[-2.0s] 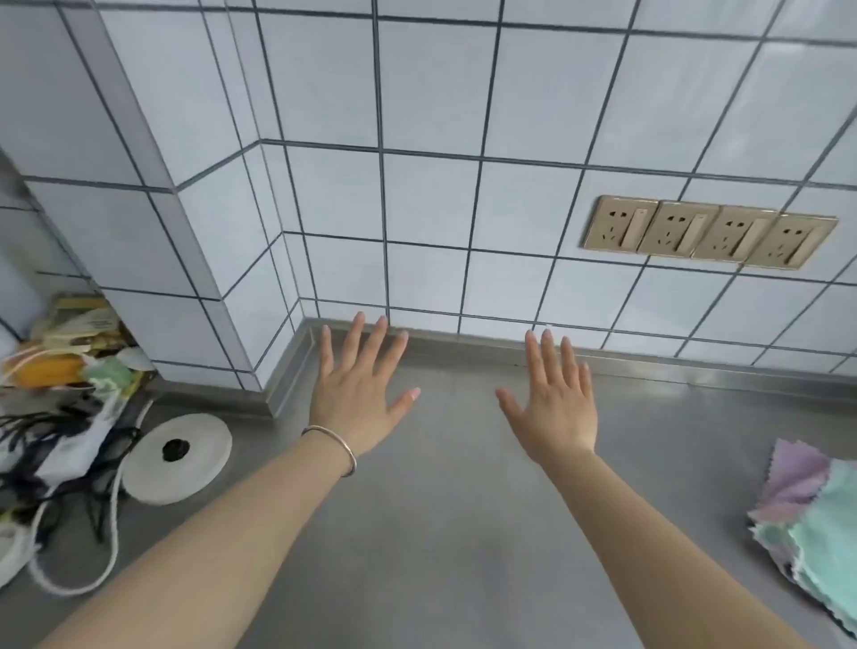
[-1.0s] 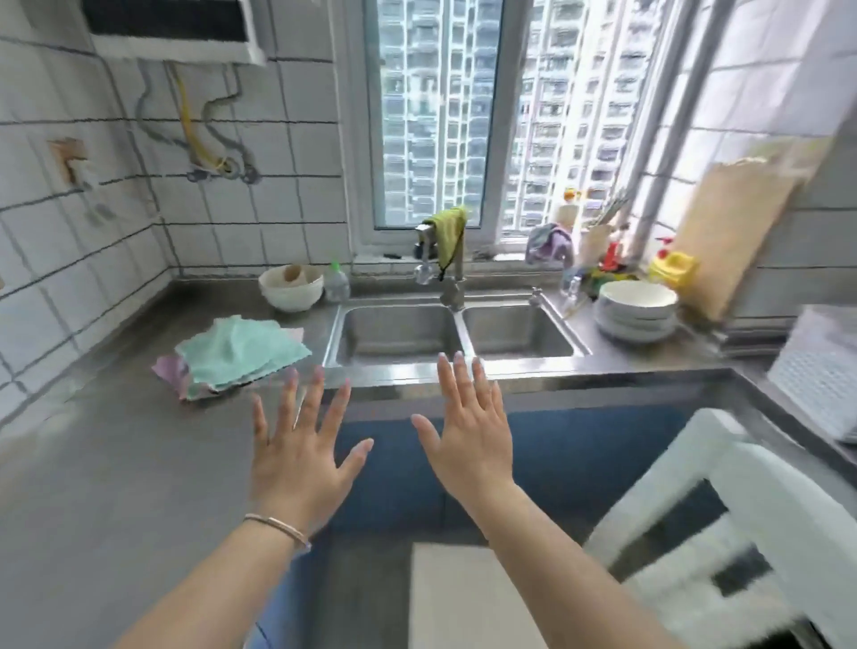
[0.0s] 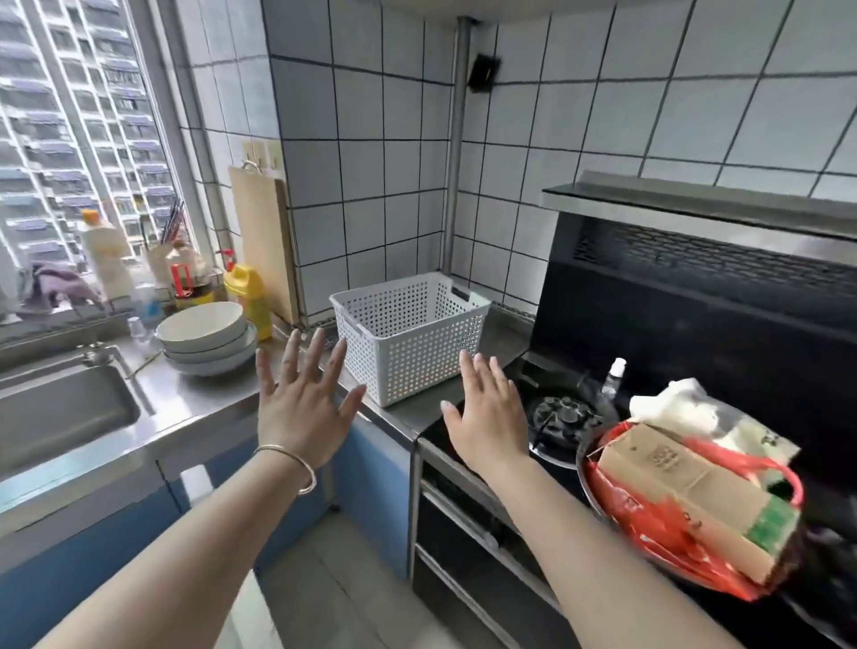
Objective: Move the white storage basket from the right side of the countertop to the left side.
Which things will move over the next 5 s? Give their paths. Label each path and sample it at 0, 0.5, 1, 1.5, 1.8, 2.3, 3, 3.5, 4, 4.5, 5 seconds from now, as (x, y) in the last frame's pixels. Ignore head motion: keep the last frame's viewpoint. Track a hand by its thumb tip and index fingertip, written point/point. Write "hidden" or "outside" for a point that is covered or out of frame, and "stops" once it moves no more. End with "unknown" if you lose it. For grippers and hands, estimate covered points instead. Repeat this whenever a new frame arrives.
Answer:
white perforated plastic basket: (410, 335) (410, 335) (405, 363) (401, 365) (394, 369) (273, 358) outside hidden hidden hidden hidden
left hand: (365, 379)/(342, 328) (378, 329)/(358, 312) (361, 313)/(342, 313) (350, 320)/(347, 329) (330, 316)/(329, 330) (159, 318)/(176, 327) unknown
right hand: (445, 395)/(470, 344) (455, 315)/(464, 291) (456, 288)/(459, 277) (464, 290)/(469, 290) (452, 290)/(454, 295) (346, 257)/(354, 260) outside unknown

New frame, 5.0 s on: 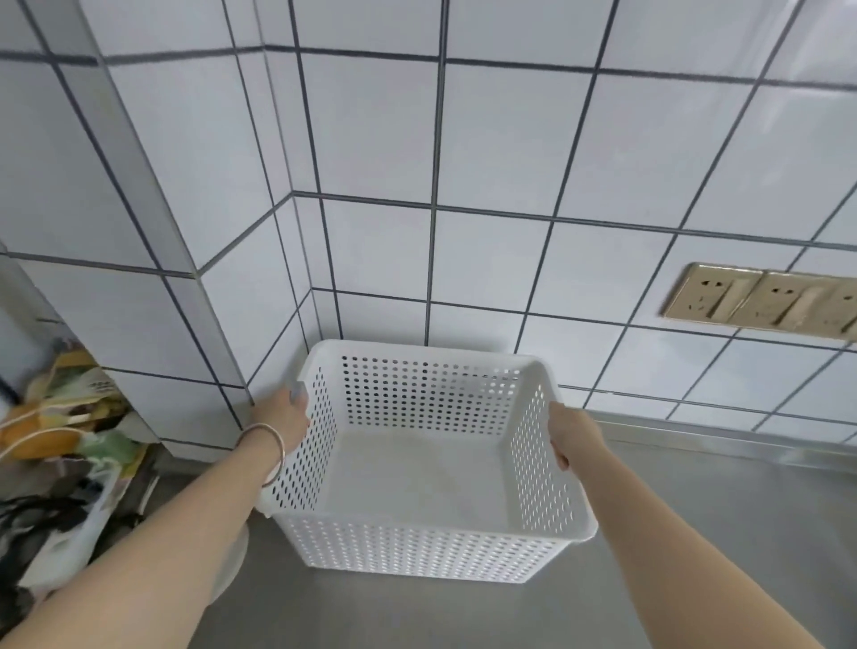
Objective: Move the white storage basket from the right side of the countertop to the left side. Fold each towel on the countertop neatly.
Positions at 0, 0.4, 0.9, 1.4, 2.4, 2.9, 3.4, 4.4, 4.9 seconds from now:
white perforated plastic basket: (422, 466) (415, 458) (412, 521) stops
pink and mint towel: outside outside outside outside outside outside (731, 616) outside outside
left hand: (297, 391)/(296, 411) (291, 390)/(297, 413) (522, 396)/(502, 343) outside/(799, 626) outside outside outside outside outside
right hand: (567, 428)/(551, 436) (561, 415)/(551, 410) (741, 525)/(747, 507) outside outside outside outside outside outside

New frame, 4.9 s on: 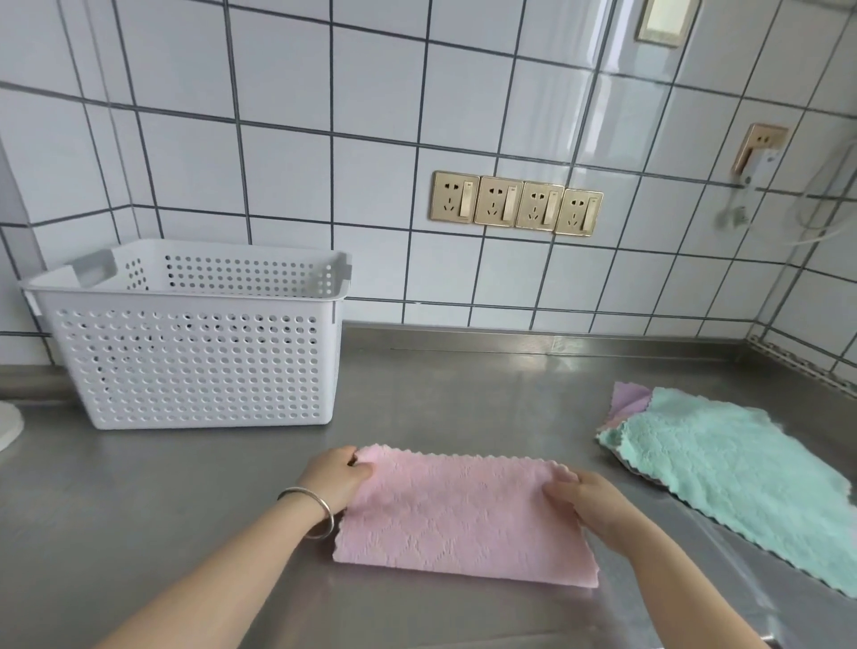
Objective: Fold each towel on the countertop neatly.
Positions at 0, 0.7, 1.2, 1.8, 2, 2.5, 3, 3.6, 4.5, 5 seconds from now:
pink and mint towel: (466, 517) (459, 516) (458, 514) (415, 504) (410, 497) (398, 507) (406, 504) (409, 491) (390, 369) (397, 373)
left hand: (370, 462)/(361, 473) (372, 466)/(355, 430) (468, 548)/(443, 477) (452, 456)/(455, 483) (387, 455)/(388, 464) (357, 494)/(351, 482) (370, 466)/(371, 468) (400, 554)/(410, 487) (401, 388)/(395, 376) (601, 458)/(618, 434)
right hand: (542, 493)/(544, 494) (547, 482)/(567, 454) (552, 540)/(571, 492) (451, 515)/(437, 505) (456, 553)/(434, 495) (456, 557)/(422, 514) (454, 559)/(416, 523) (411, 554)/(423, 543) (406, 391)/(410, 372) (667, 509)/(669, 490)

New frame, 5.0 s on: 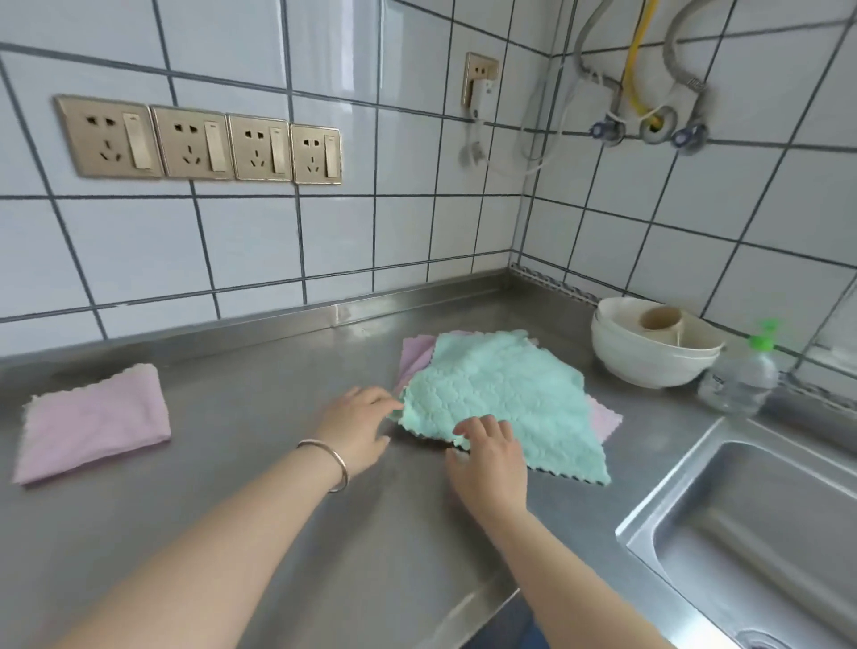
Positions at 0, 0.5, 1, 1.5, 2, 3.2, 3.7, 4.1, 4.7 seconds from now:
pink and mint towel: (506, 399) (514, 400) (496, 366) (246, 388) (104, 466) outside outside outside outside
left hand: (386, 439)/(400, 405) (411, 469)/(419, 443) (409, 324)/(408, 326) outside/(7, 229) outside outside outside outside/(160, 592) (152, 602)/(179, 593)
right hand: (456, 467)/(455, 446) (467, 453)/(470, 458) (500, 392)/(493, 366) (355, 273)/(352, 276) (290, 427)/(223, 421) (275, 536)/(287, 564) (286, 539)/(304, 507) (297, 609)/(345, 562) outside/(231, 631)

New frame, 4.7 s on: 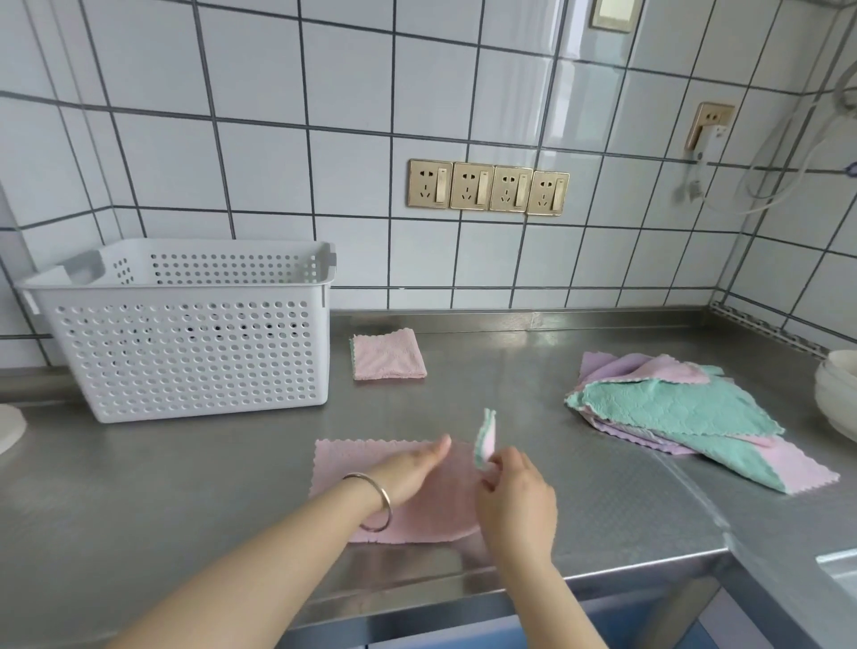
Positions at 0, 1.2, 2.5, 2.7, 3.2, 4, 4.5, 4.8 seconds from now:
pink and mint towel: (412, 491) (362, 484) (184, 469) (210, 457) stops
pink and mint towel: (676, 404) (676, 404) (676, 404) (676, 404) (686, 385) (658, 357) (498, 334) (449, 282)
left hand: (454, 440)/(448, 454) (364, 478)/(363, 452) (223, 445)/(230, 407) (409, 394)/(410, 355) (581, 411)/(592, 401) (601, 338)/(599, 346) (395, 275)/(397, 277) (343, 200)/(345, 201)
right hand: (495, 486)/(488, 476) (373, 513)/(384, 464) (263, 418)/(290, 389) (466, 396)/(472, 367) (636, 446)/(628, 443) (671, 393)/(672, 381) (602, 314)/(593, 303) (589, 248)/(572, 231)

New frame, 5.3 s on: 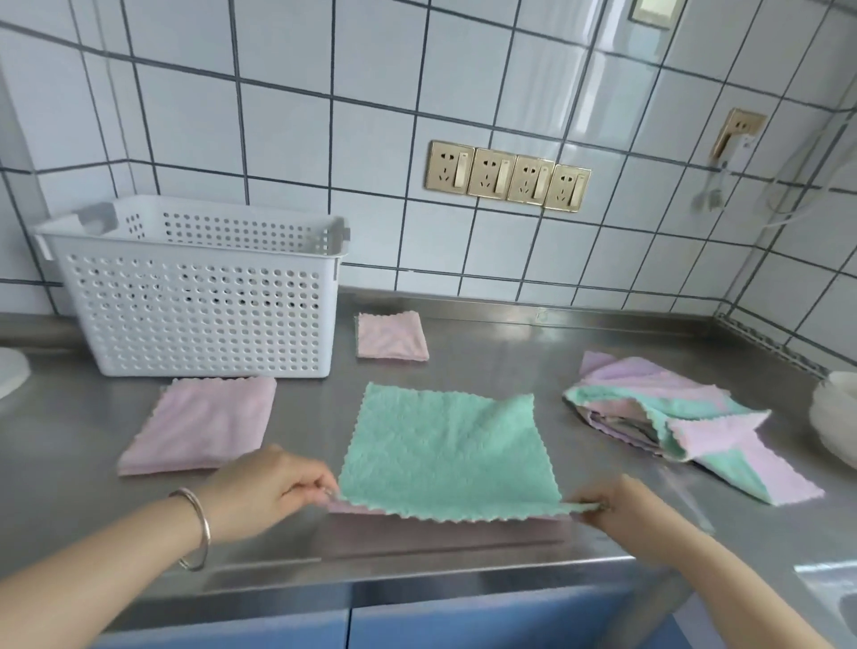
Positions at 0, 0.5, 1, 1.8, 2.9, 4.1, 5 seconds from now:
pink and mint towel: (449, 455) (473, 489) (480, 459) (479, 443) (484, 452) (429, 445) (424, 458)
left hand: (332, 491)/(336, 511) (365, 478)/(367, 496) (410, 406)/(417, 418) (393, 377)/(388, 387) (493, 476)/(475, 430) (412, 409)/(417, 418) (401, 450)/(379, 424)
right hand: (572, 516)/(556, 516) (575, 518)/(592, 528) (554, 444)/(564, 457) (569, 428)/(567, 436) (579, 495)/(590, 488) (462, 499)/(440, 441) (452, 473)/(446, 446)

